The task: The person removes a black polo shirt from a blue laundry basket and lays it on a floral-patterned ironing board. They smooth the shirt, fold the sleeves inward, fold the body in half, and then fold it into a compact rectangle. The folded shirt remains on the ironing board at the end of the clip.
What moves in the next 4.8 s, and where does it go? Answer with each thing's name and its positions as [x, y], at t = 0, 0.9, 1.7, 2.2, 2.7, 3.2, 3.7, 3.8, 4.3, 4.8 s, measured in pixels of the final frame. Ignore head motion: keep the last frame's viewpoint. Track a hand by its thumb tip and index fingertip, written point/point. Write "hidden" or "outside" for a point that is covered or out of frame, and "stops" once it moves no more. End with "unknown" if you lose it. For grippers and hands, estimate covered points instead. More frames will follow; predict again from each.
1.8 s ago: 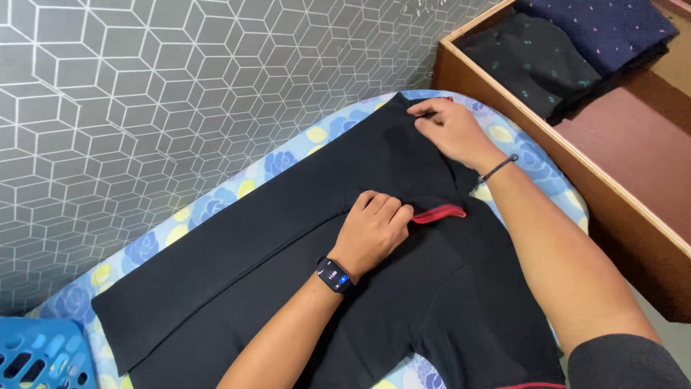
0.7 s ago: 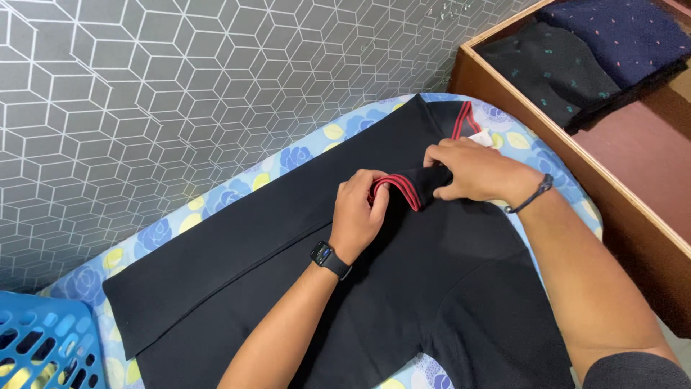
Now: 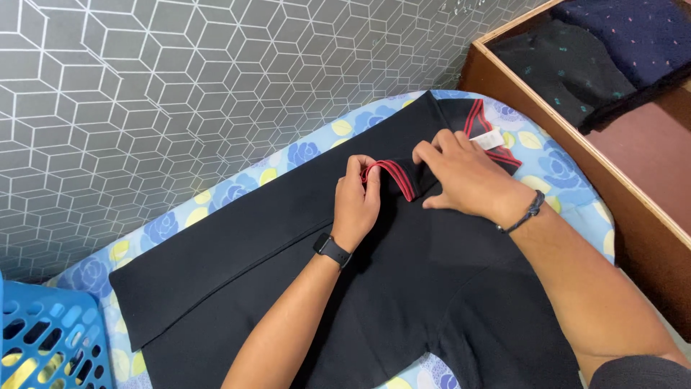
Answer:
left hand: [376, 167]/[375, 165] [366, 169]/[373, 157] [399, 195]/[393, 161] [393, 191]/[394, 168] [389, 188]/[382, 160] [397, 194]/[397, 162] [407, 204]/[396, 159] [404, 216]/[383, 151] [160, 255]/[161, 232] [121, 259]/[119, 258]
right hand: [428, 208]/[421, 157] [437, 131]/[431, 130] [411, 185]/[395, 147] [431, 162]/[404, 143] [435, 163]/[409, 145] [390, 171]/[388, 138] [391, 172]/[389, 135] [391, 172]/[391, 134] [424, 106]/[433, 90] [433, 87]/[439, 84]

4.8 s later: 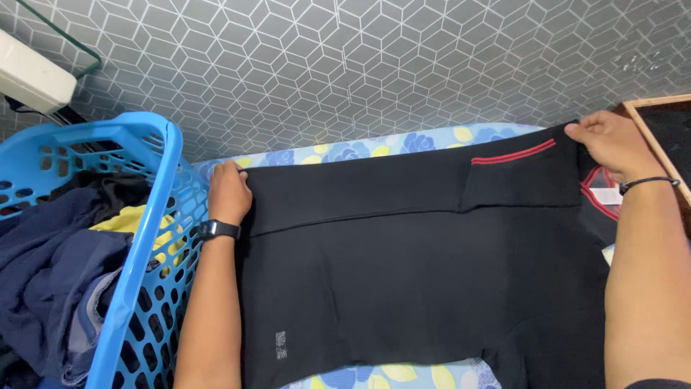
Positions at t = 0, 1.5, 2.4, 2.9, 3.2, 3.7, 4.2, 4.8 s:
black polo shirt with red trim: [416, 254] [411, 226] [411, 232] [400, 232] [405, 228] [410, 197] [400, 181] [407, 178]
left hand: [241, 174]/[240, 173] [276, 173]/[263, 157] [243, 230]/[245, 212] [283, 336]/[275, 299] [271, 306]/[267, 300] [256, 202]/[246, 207] [244, 176]/[248, 175] [267, 174]/[259, 176]
right hand: [568, 128]/[576, 127] [488, 143]/[494, 142] [531, 195]/[535, 170] [575, 324]/[624, 354] [601, 341]/[595, 369] [628, 199]/[607, 195] [565, 123]/[570, 130] [557, 213]/[577, 215]

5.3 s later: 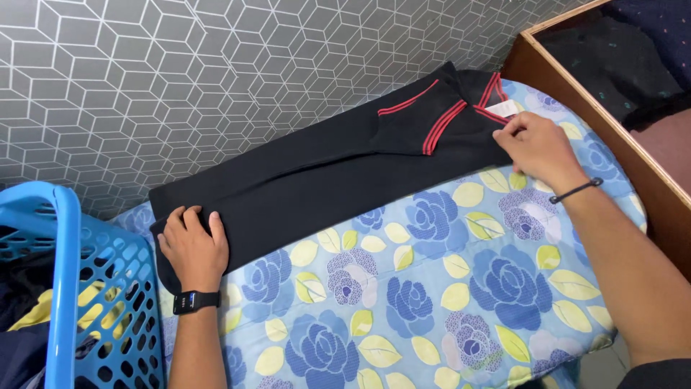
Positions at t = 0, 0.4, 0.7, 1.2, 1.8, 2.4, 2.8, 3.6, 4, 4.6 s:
left hand: [213, 216]/[198, 211] [173, 243]/[169, 226] [163, 231]/[168, 230] [212, 216]/[211, 198] [197, 210]/[196, 206] [298, 211]/[297, 195] [298, 210]/[298, 187] stops
right hand: [497, 133]/[504, 143] [485, 134]/[503, 136] [484, 137]/[494, 134] [467, 130]/[488, 141] [484, 128]/[488, 117] [472, 129]/[461, 116] [471, 124]/[467, 115] [450, 144]/[444, 109] [437, 153]/[429, 126] [427, 73]/[411, 39]

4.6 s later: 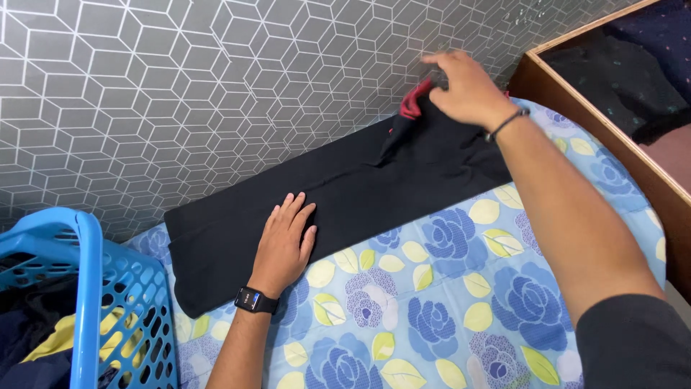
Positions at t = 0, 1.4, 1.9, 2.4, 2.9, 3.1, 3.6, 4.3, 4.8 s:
black polo shirt with red trim: [345, 191] [359, 191] [350, 186] [350, 190] [354, 184] [352, 183] [354, 184] [354, 188] [354, 190]
left hand: [314, 229]/[313, 206] [427, 202]/[425, 169] [393, 133]/[379, 126] [389, 139]/[380, 133] [416, 158]/[432, 128] [421, 173]/[446, 138] [423, 164]/[430, 158] [449, 189]/[447, 165] [441, 175]/[439, 142]
right hand: [438, 92]/[421, 60] [447, 144]/[450, 119] [452, 138]/[453, 113] [448, 136]/[472, 105] [451, 137]/[447, 104] [450, 136]/[445, 121] [455, 136]/[456, 126] [486, 153]/[482, 134] [450, 139]/[451, 124]

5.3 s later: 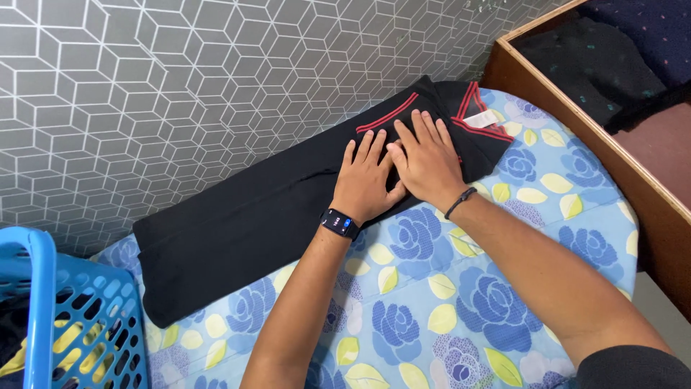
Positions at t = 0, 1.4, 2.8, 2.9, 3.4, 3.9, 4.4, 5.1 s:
left hand: [403, 185]/[397, 143] [373, 158]/[356, 159] [340, 165]/[335, 157] [366, 157]/[362, 149] [392, 191]/[379, 157] [179, 258]/[148, 234] [166, 243]/[147, 234] [150, 252]/[129, 227]
right hand: [389, 146]/[398, 121] [434, 119]/[432, 112] [424, 120]/[427, 114] [406, 127]/[409, 123] [383, 153]/[397, 122] [380, 158]/[388, 121] [368, 149]/[371, 118] [219, 243]/[209, 234]

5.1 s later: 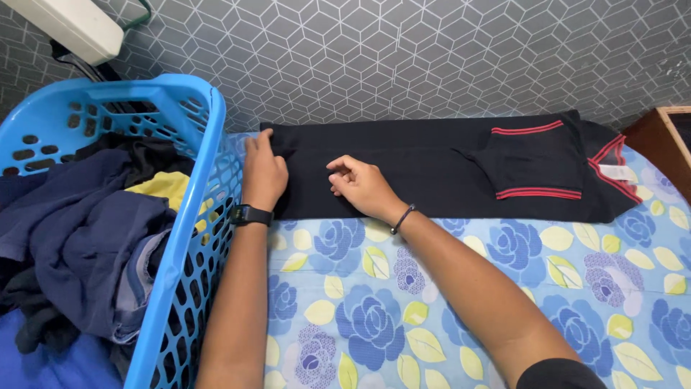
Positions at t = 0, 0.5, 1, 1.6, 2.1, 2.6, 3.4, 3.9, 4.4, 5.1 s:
black polo shirt with red trim: [432, 169] [461, 173] [468, 174] [480, 168] [495, 177] [506, 174] [512, 177] [457, 183] [439, 188] [444, 187]
left hand: [273, 159]/[269, 131] [345, 161]/[343, 113] [335, 158]/[361, 134] [336, 163]/[354, 153] [377, 186]/[389, 182] [423, 175]/[412, 182] [431, 178]/[415, 190] [379, 187]/[366, 190] [366, 191]/[343, 184] [410, 252]/[411, 201]
right hand: [333, 179]/[328, 168] [352, 145]/[346, 148] [351, 153]/[359, 150] [495, 106]/[489, 112] [568, 147]/[575, 148] [570, 167]/[582, 147] [577, 180]/[588, 145] [518, 158]/[532, 155] [506, 159]/[517, 150] [509, 177]/[525, 143]

